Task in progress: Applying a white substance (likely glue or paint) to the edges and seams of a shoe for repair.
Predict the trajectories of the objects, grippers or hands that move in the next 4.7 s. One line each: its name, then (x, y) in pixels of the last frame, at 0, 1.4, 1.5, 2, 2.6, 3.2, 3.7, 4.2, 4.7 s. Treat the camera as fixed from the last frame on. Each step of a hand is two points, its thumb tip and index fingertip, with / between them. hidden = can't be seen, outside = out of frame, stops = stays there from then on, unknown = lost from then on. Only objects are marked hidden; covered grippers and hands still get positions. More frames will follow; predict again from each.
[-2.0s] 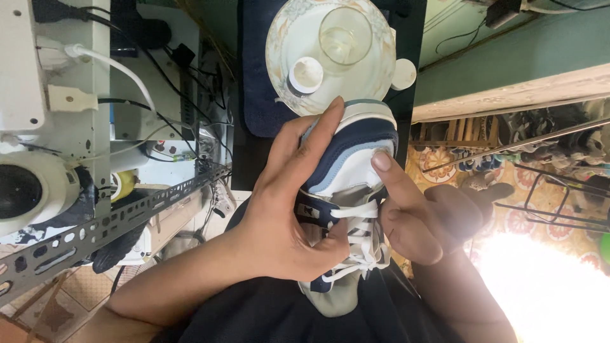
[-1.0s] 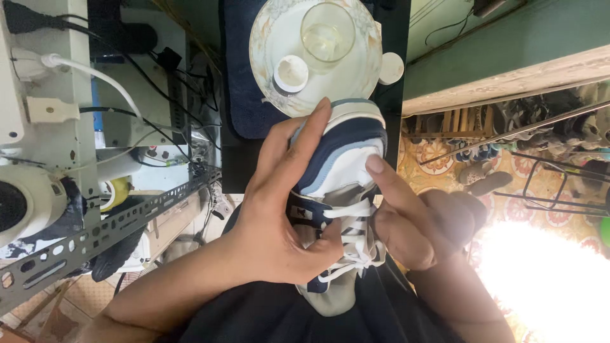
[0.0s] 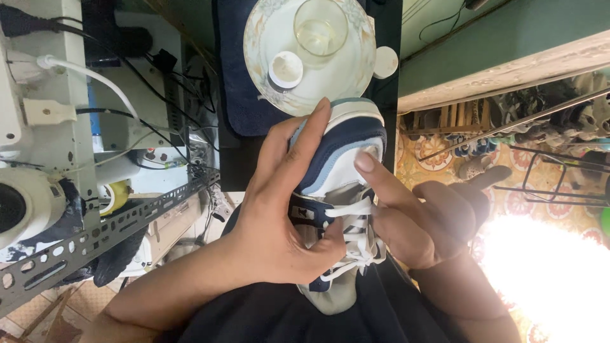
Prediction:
white and navy sneaker: (337, 205) (335, 207) (336, 206) (336, 206) (335, 206) (334, 206) (337, 205) (300, 205) (314, 204)
left hand: (331, 230)/(321, 110) (328, 229)/(311, 118) (328, 229)/(311, 117) (330, 227)/(316, 111) (327, 227)/(311, 117) (328, 225)/(312, 117) (327, 213)/(316, 110) (282, 201)/(221, 128) (283, 188)/(227, 161)
right hand: (381, 192)/(396, 218) (375, 189)/(396, 215) (374, 185)/(394, 211) (377, 214)/(382, 155) (373, 256)/(352, 160) (381, 235)/(380, 151) (484, 183)/(468, 116) (476, 139)/(467, 109) (377, 96)/(393, 53)

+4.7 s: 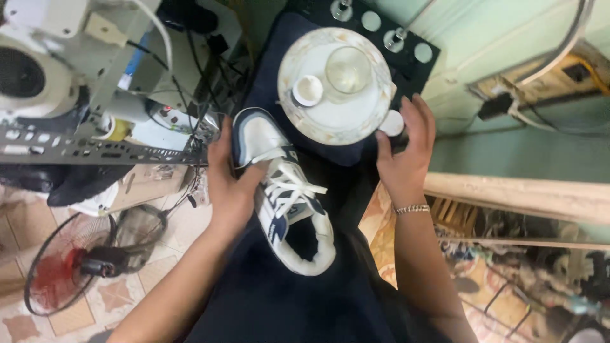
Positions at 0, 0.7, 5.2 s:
white and navy sneaker: (282, 192) (302, 166) (302, 166)
round white jar lid: (391, 123) (407, 145) (415, 129)
left hand: (264, 163)/(229, 117) (275, 91)/(287, 55) unknown
right hand: (379, 133)/(405, 100) (395, 158)/(438, 138) (607, 213)/outside

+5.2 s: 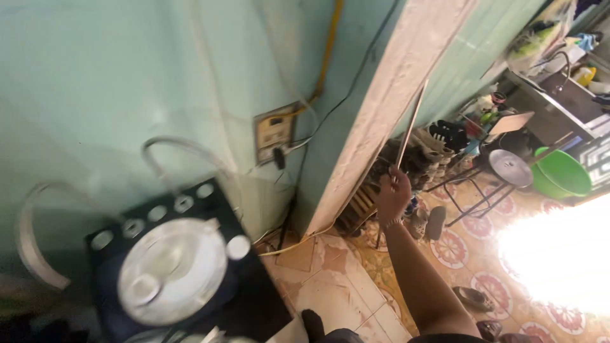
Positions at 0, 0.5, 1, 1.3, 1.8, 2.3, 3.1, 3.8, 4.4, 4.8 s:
blue pen-shaped applicator: hidden hidden hidden (304, 328) outside outside outside (200, 285) (171, 294) (185, 278)
right hand: (387, 174)/(393, 168) (312, 74)/(327, 41) (317, 223)/(314, 209) (291, 341)/(278, 340) outside outside outside/(194, 341) (191, 289)/(200, 272) (165, 299)/(167, 292) (179, 282)/(184, 274)

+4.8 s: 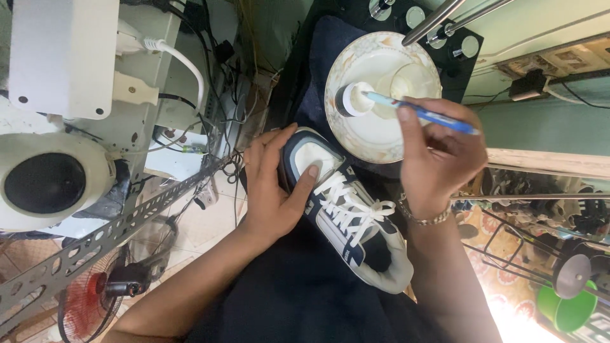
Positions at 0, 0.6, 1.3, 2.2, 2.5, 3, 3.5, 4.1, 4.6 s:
white and navy sneaker: (347, 210) (345, 223) (382, 263) (412, 272) (413, 274) (415, 277) (413, 277) (412, 275) (404, 260)
blue pen-shaped applicator: (419, 111) (459, 162) (535, 270) (502, 286) (502, 284) (496, 283) (493, 281) (494, 280) (543, 262)
left hand: (313, 167)/(293, 127) (319, 185)/(298, 141) (415, 216)/(413, 222) (506, 223)/(483, 236) (506, 228)/(486, 240) (510, 231)/(486, 243) (509, 231)/(481, 244) (508, 230)/(480, 241) (490, 203)/(471, 220)
right hand: (406, 108)/(424, 107) (471, 165)/(472, 164) (556, 281)/(545, 283) (518, 293)/(508, 293) (514, 291)/(506, 291) (512, 289)/(504, 283) (509, 287)/(502, 290) (511, 286)/(504, 284) (574, 295)/(566, 276)

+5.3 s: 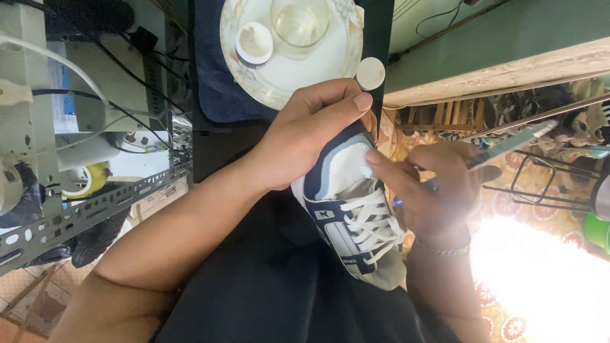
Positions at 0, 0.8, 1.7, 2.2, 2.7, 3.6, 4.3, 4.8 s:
white and navy sneaker: (349, 200) (345, 196) (278, 187) (270, 176) (269, 174) (284, 197) (310, 210) (306, 212)
blue pen-shaped applicator: (477, 162) (468, 156) (336, 75) (286, 58) (281, 57) (387, 159) (390, 179) (391, 182)
left hand: (362, 100)/(365, 128) (359, 97)/(362, 123) (212, 101)/(238, 65) (207, 89)/(233, 58) (209, 87)/(235, 57) (270, 97)/(289, 130) (314, 113)/(321, 148) (310, 117)/(317, 152)
right hand: (385, 171)/(372, 156) (380, 174)/(381, 156) (322, 70)/(345, 66) (269, 55)/(284, 50) (262, 55)/(275, 49) (395, 155)/(411, 155) (395, 183)/(411, 183) (397, 183)/(413, 185)

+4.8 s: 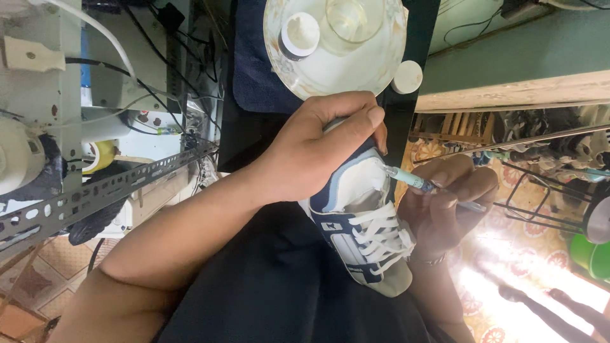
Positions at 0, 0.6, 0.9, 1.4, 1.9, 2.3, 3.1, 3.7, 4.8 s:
white and navy sneaker: (357, 211) (356, 213) (352, 211) stops
blue pen-shaped applicator: (435, 190) (470, 197) (525, 161) (492, 144) (489, 142) (518, 155) (436, 185) (415, 197) (488, 150)
left hand: (378, 114)/(373, 151) (375, 114)/(373, 148) (371, 111)/(370, 144) (363, 112)/(365, 145) (363, 112)/(365, 144) (356, 107)/(361, 139) (365, 116)/(362, 149) (362, 113)/(360, 146) (365, 117)/(364, 149)
right hand: (443, 192)/(455, 195) (487, 190)/(495, 191) (406, 180)/(432, 184) (381, 166)/(380, 169) (387, 162)/(384, 166) (460, 201)/(481, 183) (440, 189)/(454, 202) (399, 202)/(428, 216) (379, 169)/(370, 171)

